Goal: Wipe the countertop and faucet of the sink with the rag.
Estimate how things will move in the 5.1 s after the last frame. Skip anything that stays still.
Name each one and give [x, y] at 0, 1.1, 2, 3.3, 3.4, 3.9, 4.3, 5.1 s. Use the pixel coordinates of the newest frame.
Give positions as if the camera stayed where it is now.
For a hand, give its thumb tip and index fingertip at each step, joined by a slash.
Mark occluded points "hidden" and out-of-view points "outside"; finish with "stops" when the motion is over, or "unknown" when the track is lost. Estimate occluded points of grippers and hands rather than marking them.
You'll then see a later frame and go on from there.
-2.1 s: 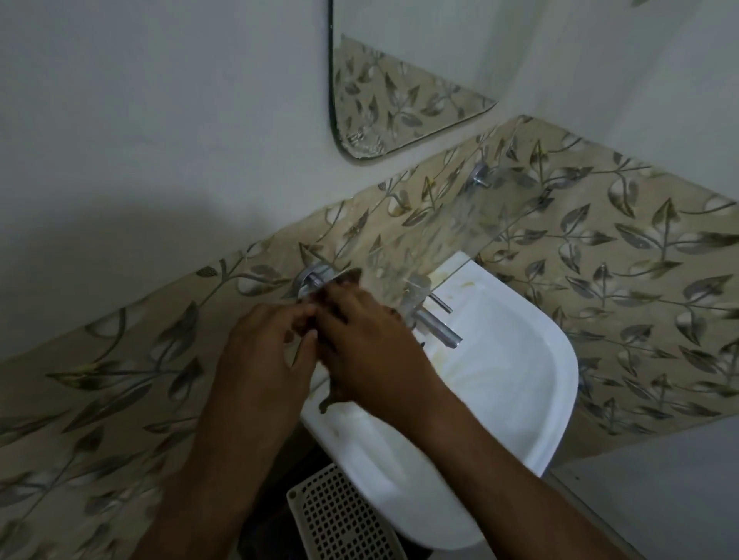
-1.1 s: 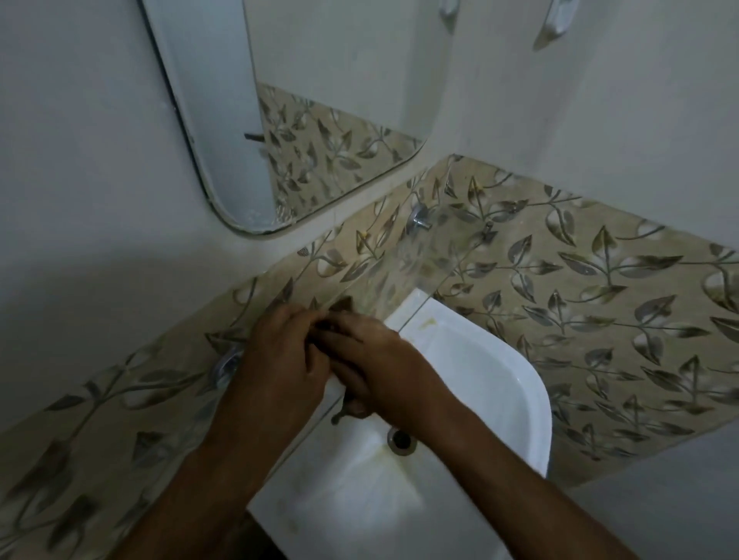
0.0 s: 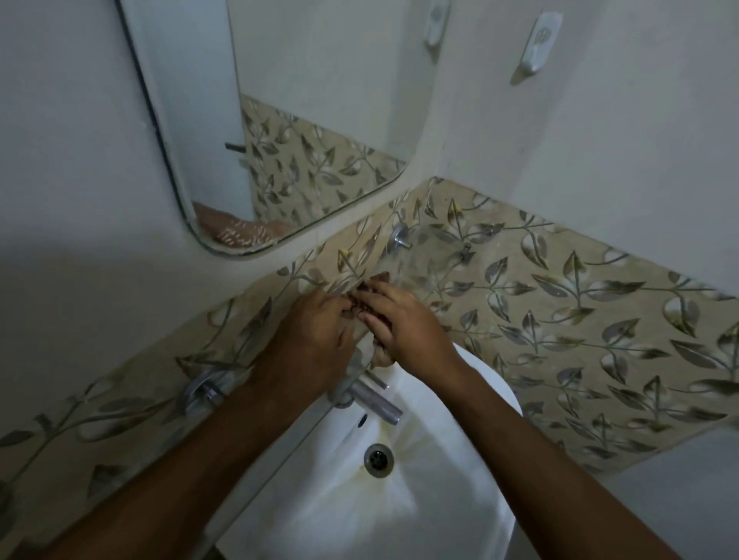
brown patterned rag: [372, 309] [425, 247] [418, 256] [433, 239] [431, 237] [430, 243] [434, 244] [382, 286]
left hand: [345, 326]/[346, 316] [378, 299]/[375, 280] [386, 294]/[383, 274] [394, 289]/[388, 274] [399, 287]/[395, 272] [397, 286]/[390, 270] [383, 288]/[379, 265] [362, 293]/[362, 282]
right hand: [365, 314]/[360, 293] [427, 253]/[429, 240] [426, 261]/[425, 251] [438, 248]/[439, 235] [434, 252]/[435, 236] [441, 264]/[444, 245] [434, 268]/[451, 245] [382, 293]/[377, 284]

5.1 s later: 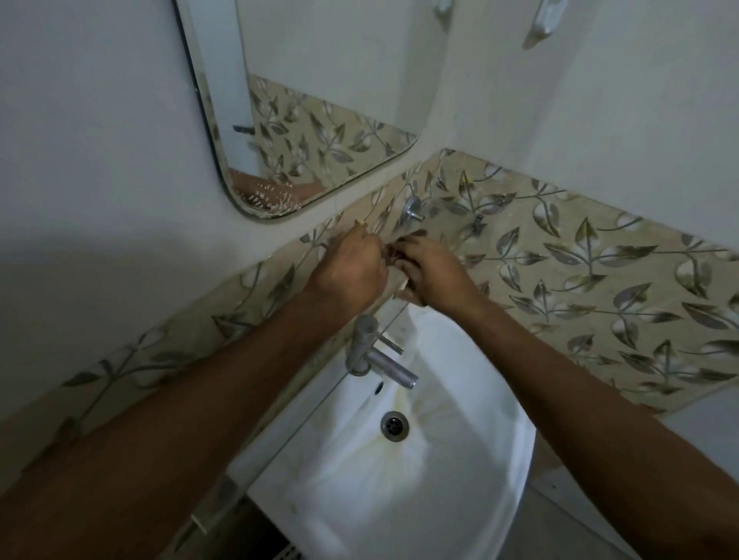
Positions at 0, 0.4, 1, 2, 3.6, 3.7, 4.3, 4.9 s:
brown patterned rag: [396, 256] [397, 255] [290, 364] [170, 487] [292, 516] [301, 484] [372, 337] [381, 328]
left hand: [379, 261]/[378, 251] [326, 287]/[334, 275] [223, 402]/[244, 380] outside/[117, 505] [301, 437]/[302, 415] [292, 428]/[293, 403] [337, 372]/[336, 367] [341, 326]/[337, 335]
right hand: [397, 263]/[391, 255] [392, 262]/[386, 249] [294, 376]/[285, 346] [168, 505]/[164, 454] [315, 444]/[284, 477] [311, 422]/[282, 442] [392, 332]/[368, 323] [399, 322]/[370, 308]

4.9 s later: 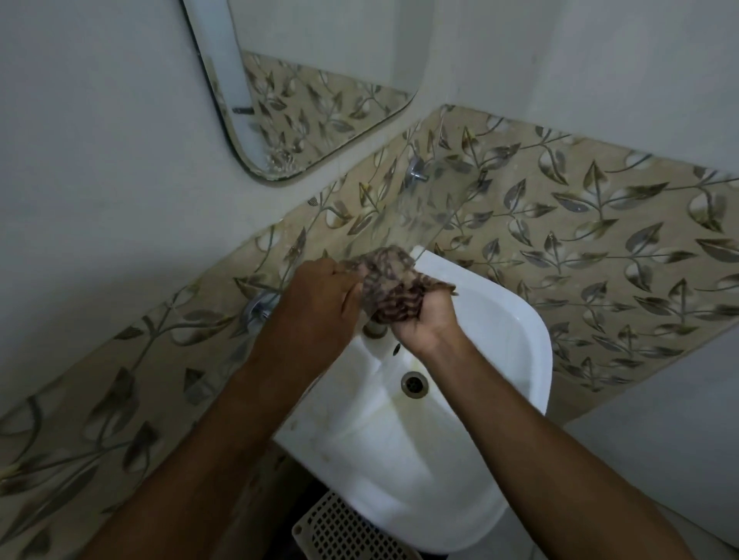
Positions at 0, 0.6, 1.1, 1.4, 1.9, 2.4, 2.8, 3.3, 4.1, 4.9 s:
brown patterned rag: [393, 286] [403, 293] [415, 271] [415, 278] [439, 242] [444, 225] [462, 194] [447, 202] [414, 246] [346, 333]
left hand: [354, 281]/[351, 292] [393, 272]/[387, 278] [392, 269]/[390, 265] [398, 271]/[397, 261] [404, 246]/[416, 238] [413, 228]/[426, 218] [409, 230]/[419, 227] [410, 217]/[422, 217] [354, 257]/[357, 247] [317, 295]/[321, 306]
right hand: [410, 279]/[381, 268] [413, 278]/[381, 268] [430, 257]/[403, 246] [426, 265]/[393, 263] [454, 233]/[429, 230] [462, 224]/[439, 215] [482, 197]/[462, 190] [462, 202]/[440, 200] [423, 233]/[421, 231] [346, 307]/[325, 301]

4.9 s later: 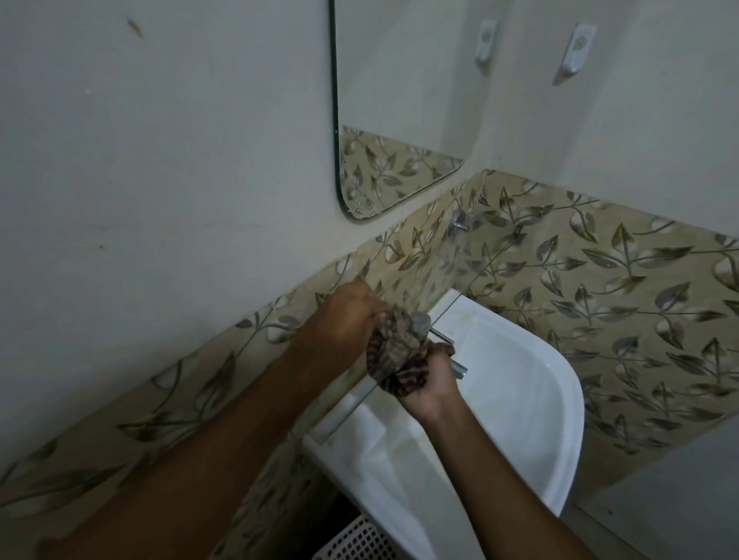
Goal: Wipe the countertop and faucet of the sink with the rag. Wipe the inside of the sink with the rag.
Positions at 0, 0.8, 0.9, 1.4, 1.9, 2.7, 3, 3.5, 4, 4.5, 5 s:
brown patterned rag: [400, 350] [351, 419] [356, 406] [354, 443] [341, 471] [348, 481] [385, 460] [381, 449] [334, 444] [352, 423] [360, 408]
left hand: [379, 313]/[380, 324] [325, 359]/[328, 362] [324, 360]/[330, 358] [354, 375]/[358, 365] [320, 374]/[326, 365] [312, 412]/[316, 388] [317, 448]/[306, 432] [349, 511]/[356, 498] [338, 506]/[337, 481] [344, 471]/[341, 449] [356, 436]/[352, 416]
right hand: [403, 325]/[382, 321] [368, 385]/[330, 380] [376, 378]/[337, 373] [350, 399]/[329, 393] [346, 436]/[316, 437] [348, 438]/[317, 436] [387, 425]/[354, 427] [387, 419]/[373, 433] [335, 478]/[341, 440] [357, 419]/[354, 397] [359, 419]/[356, 398]

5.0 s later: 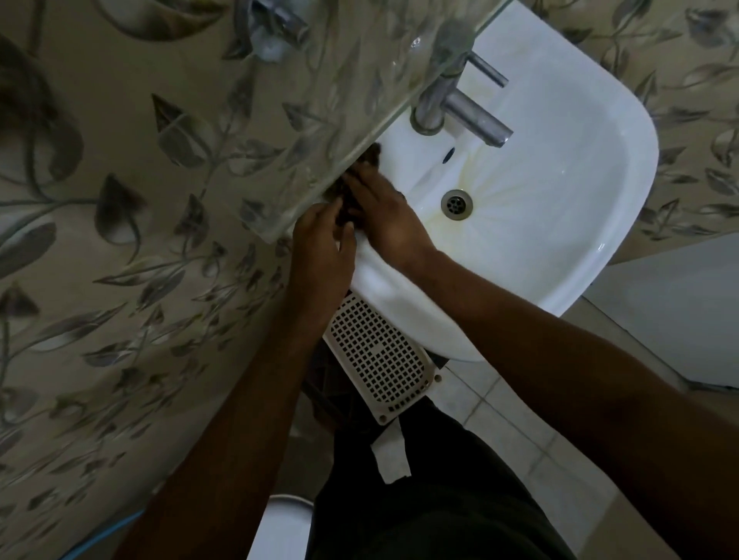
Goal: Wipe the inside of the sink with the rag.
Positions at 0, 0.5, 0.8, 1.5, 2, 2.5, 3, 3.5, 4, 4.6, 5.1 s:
brown patterned rag: [353, 187] [362, 184] [390, 156] [386, 282] [404, 314] [440, 330] [552, 264] [615, 194] [625, 126] [526, 37] [493, 46]
left hand: [348, 223]/[342, 197] [350, 235]/[362, 227] [355, 231]/[364, 221] [362, 274]/[366, 272] [356, 280]/[354, 307] [430, 308]/[424, 334] [567, 291]/[566, 277] [633, 212]/[619, 189] [611, 145]/[598, 119] [562, 157]/[542, 127] [523, 173]/[504, 143]
right hand: [353, 202]/[348, 174] [376, 191]/[368, 164] [402, 157]/[399, 131] [393, 294]/[393, 268] [412, 331]/[407, 294] [438, 339]/[434, 307] [556, 283]/[557, 261] [626, 200]/[638, 175] [641, 124]/[656, 96] [523, 39]/[532, 16] [486, 59]/[487, 37]

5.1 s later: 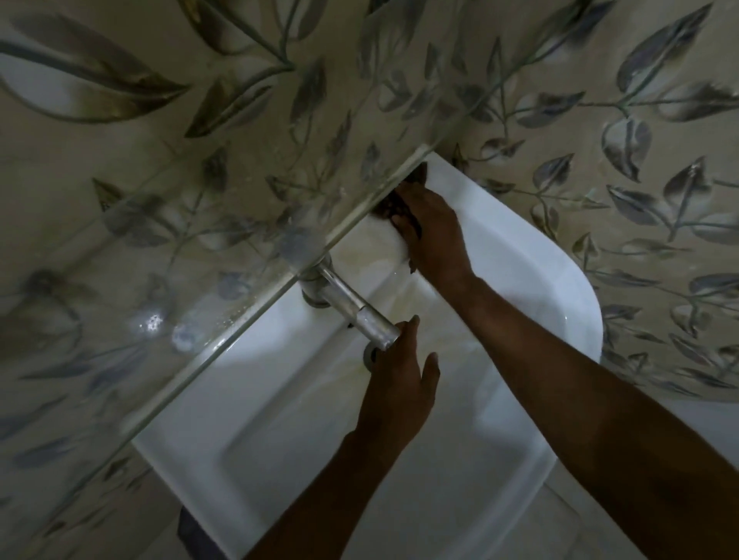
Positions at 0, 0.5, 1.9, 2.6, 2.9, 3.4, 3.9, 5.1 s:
brown patterned rag: [402, 202] [357, 251] [419, 194] [410, 292] [396, 316] [328, 385] [273, 432] hidden
left hand: [436, 353]/[416, 312] [393, 351]/[379, 315] [423, 326]/[412, 281] [369, 420]/[368, 386] [355, 423]/[356, 389] [316, 451]/[317, 422] [296, 486]/[304, 455] [366, 452]/[371, 452]
right hand: [393, 217]/[397, 191] [351, 265]/[350, 236] [418, 222]/[428, 182] [407, 328]/[412, 282] [376, 339]/[382, 306] [322, 401]/[339, 363] [288, 477]/[284, 433] [353, 523]/[349, 490]

